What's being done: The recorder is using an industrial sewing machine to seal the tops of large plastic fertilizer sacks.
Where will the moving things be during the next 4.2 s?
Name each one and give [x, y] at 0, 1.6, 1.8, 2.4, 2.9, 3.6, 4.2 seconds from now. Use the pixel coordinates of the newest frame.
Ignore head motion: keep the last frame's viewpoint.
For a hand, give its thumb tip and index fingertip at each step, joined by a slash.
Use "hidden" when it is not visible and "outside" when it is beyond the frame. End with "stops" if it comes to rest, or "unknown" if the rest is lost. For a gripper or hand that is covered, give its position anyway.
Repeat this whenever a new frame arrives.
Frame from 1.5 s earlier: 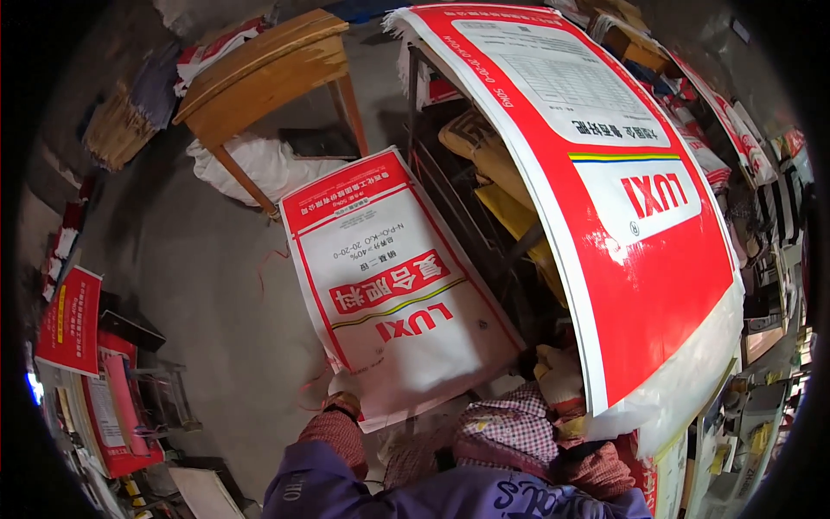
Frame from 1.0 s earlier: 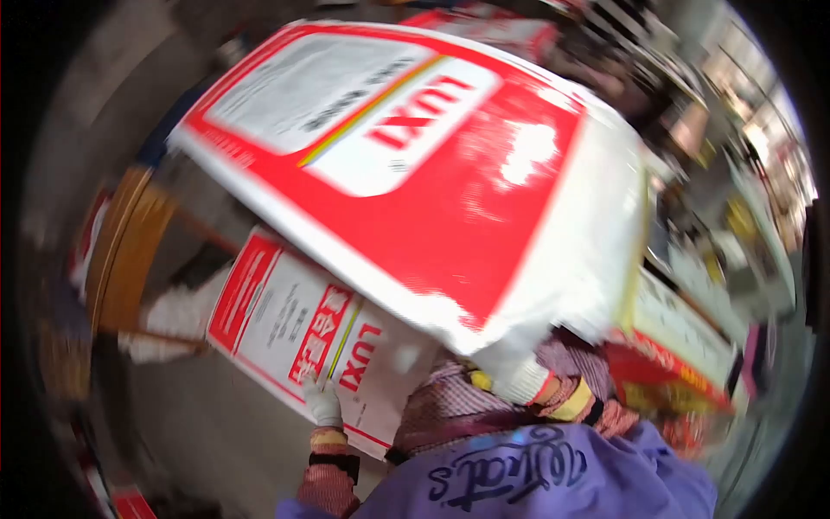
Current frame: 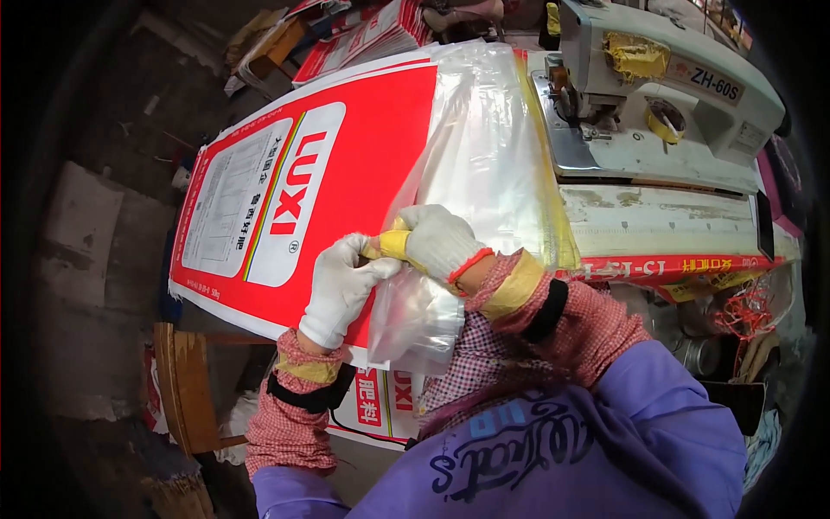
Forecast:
red and white LUXI fertilizer sack: [311, 201] [319, 217] [310, 237] [289, 206] [343, 212] [332, 227] [448, 258]
left hand: [383, 256]/[381, 258] [402, 62]/[408, 43] [387, 112]/[385, 114] outside outside outside [544, 96]/[549, 91]
right hand: [391, 243]/[403, 246] [377, 113]/[355, 114] [360, 179]/[356, 180] [362, 352]/[367, 355] [547, 194]/[582, 157] [481, 201]/[487, 194] [611, 323]/[599, 319]

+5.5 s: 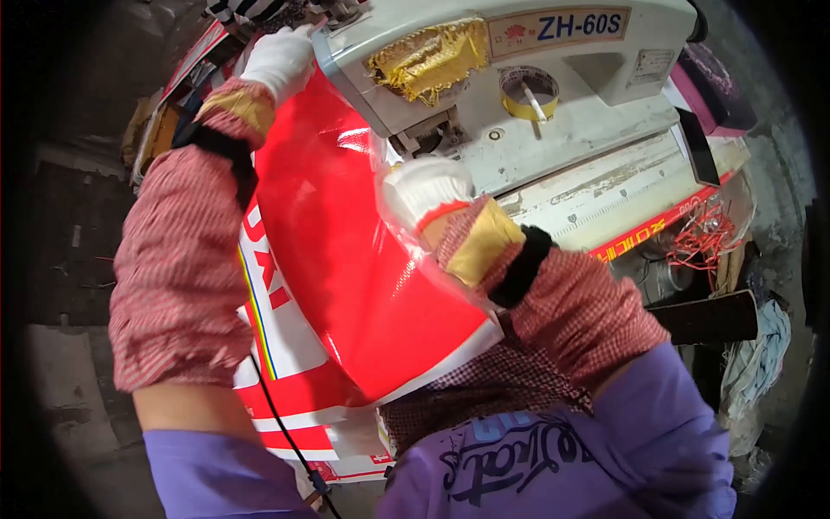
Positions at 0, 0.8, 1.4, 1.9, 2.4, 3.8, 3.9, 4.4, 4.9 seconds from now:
red and white LUXI fertilizer sack: [324, 266] [307, 228] [315, 256] [278, 275] [315, 297] [296, 259] [294, 223] [308, 274] [315, 287]
left hand: [305, 63]/[303, 56] [433, 397]/[390, 365] [455, 412]/[487, 354] [401, 452]/[352, 445] [464, 482]/[466, 467] [463, 427]/[441, 412] [374, 422]/[368, 376] [471, 439]/[473, 426] [502, 438]/[449, 427]
right hand: [408, 207]/[408, 193] [393, 197]/[390, 188] [411, 187]/[413, 181] [373, 195]/[373, 183] [403, 315]/[396, 297] [385, 239]/[394, 239] [382, 238]/[392, 240] [385, 226]/[386, 220] [419, 219]/[417, 193]

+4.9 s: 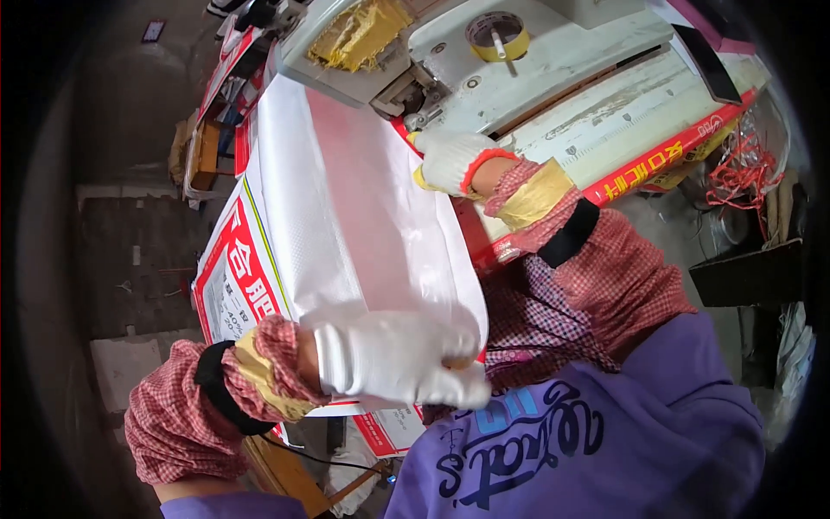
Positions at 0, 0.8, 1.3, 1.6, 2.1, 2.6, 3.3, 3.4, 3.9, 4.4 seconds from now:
red and white LUXI fertilizer sack: [318, 240] [316, 256] [297, 246] [267, 186] [245, 156] [260, 281] [262, 293] [255, 290] [311, 307] [326, 369]
left hand: [488, 389]/[442, 374] [511, 372]/[508, 358] [443, 379]/[441, 363] [438, 262]/[439, 251] [328, 178]/[330, 176] [199, 365]/[186, 354] [344, 417]/[336, 403] [336, 419]/[333, 406] [333, 437]/[362, 432] [398, 476]/[420, 465]
right hand: [424, 175]/[425, 152] [452, 219]/[454, 194] [450, 210]/[457, 206] [429, 170]/[431, 162] [374, 185]/[366, 139] [293, 390]/[308, 381] [320, 206]/[310, 202] [319, 206]/[311, 202] [427, 206]/[412, 179] [438, 255]/[405, 247]

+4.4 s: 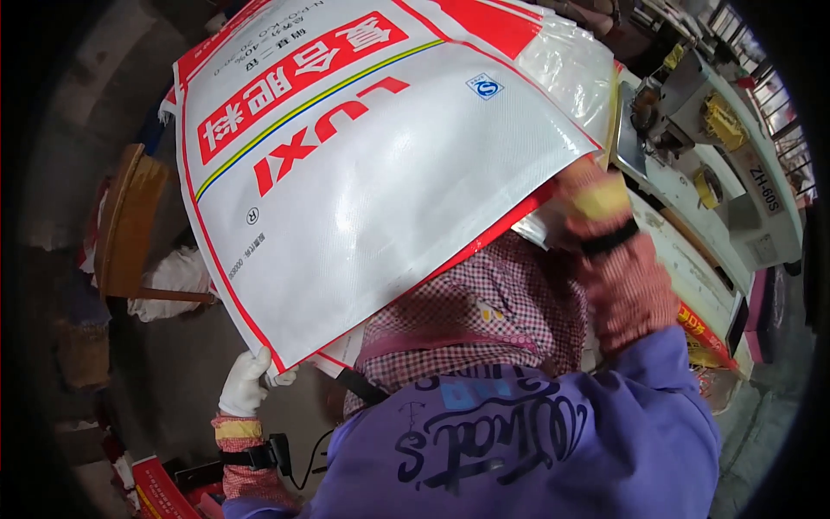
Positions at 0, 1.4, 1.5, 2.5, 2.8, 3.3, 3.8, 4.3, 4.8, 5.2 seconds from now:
red and white LUXI fertilizer sack: [344, 149] [268, 277] [260, 280] [288, 266] [278, 274] [287, 266] [283, 280] stops
red and white LUXI fertilizer sack: [493, 26] [493, 26] [493, 26] [493, 26] [493, 26] [493, 26] [493, 26] [396, 31] [389, 10] outside
left hand: [264, 343]/[289, 349] [287, 379]/[289, 384] [287, 370]/[291, 372] [346, 371]/[343, 372] [339, 392]/[339, 388] [333, 382]/[332, 376] [271, 308]/[264, 301] [442, 133]/[435, 126] [411, 72]/[402, 81] [370, 14]/[366, 9]
right hand: [570, 204]/[559, 169] [419, 218]/[413, 192] [437, 222]/[425, 194] [524, 245]/[517, 234] [538, 282]/[536, 267] [494, 265]/[495, 250] [500, 296]/[493, 278] [552, 131]/[532, 135] [450, 109]/[453, 123] [423, 70]/[412, 75]

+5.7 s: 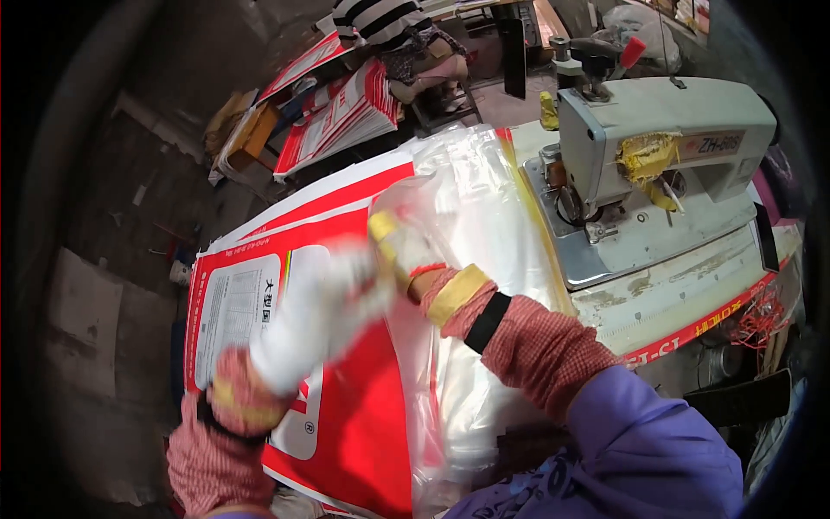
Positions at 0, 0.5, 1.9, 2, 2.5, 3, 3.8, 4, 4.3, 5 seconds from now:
red and white LUXI fertilizer sack: [331, 357] [332, 375] [363, 384] [361, 384] [422, 396] [460, 398] [454, 304] [445, 316] [450, 270] [406, 272]
left hand: [390, 310]/[389, 295] [378, 205]/[374, 205] [350, 59]/[338, 55] [352, 58]/[340, 54] [476, 155]/[469, 156] [530, 203]/[532, 194] [483, 98]/[486, 90] [512, 177]/[513, 171] [642, 429]/[653, 378] [585, 510]/[555, 491]
right hand: [369, 243]/[370, 218] [359, 302]/[354, 296] [506, 367]/[493, 343] [504, 364]/[491, 346] [573, 398]/[562, 391] [637, 399]/[630, 381] [576, 286]/[573, 270] [564, 279]/[558, 280] [550, 271]/[538, 265] [540, 260]/[540, 254]

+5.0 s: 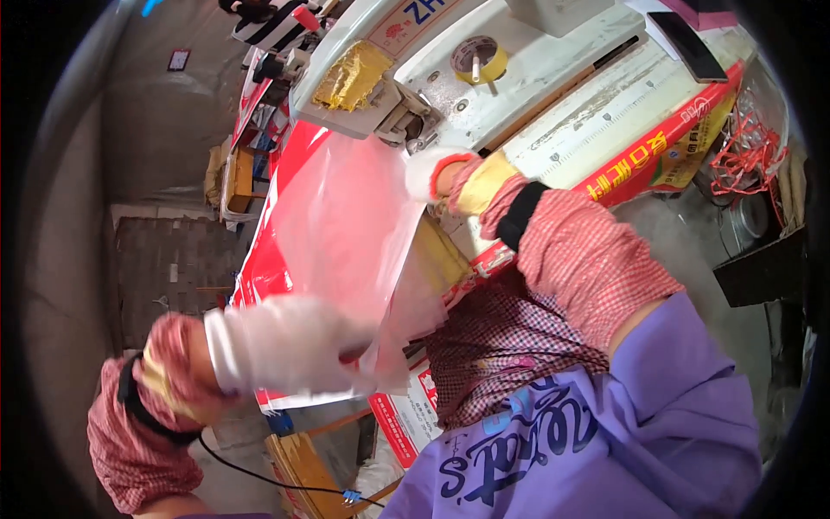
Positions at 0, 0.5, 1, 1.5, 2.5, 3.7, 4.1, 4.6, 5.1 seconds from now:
red and white LUXI fertilizer sack: [318, 240] [316, 242] [332, 238] [339, 256] [321, 220] [311, 200] [299, 206] [280, 192] [282, 267]
left hand: [349, 390]/[327, 366] [325, 394]/[304, 367] [432, 409]/[430, 399] [443, 406]/[440, 392] [342, 362]/[336, 353] [336, 235]/[330, 201] [436, 250]/[436, 245] [363, 218]/[365, 219] [220, 344]/[212, 336]
right hand: [426, 187]/[430, 180] [426, 190]/[429, 182] [438, 341]/[433, 337] [422, 197]/[430, 200] [419, 205]/[426, 198] [415, 202]/[419, 193] [419, 190]/[422, 182] [400, 209]/[388, 170] [302, 381]/[317, 377]

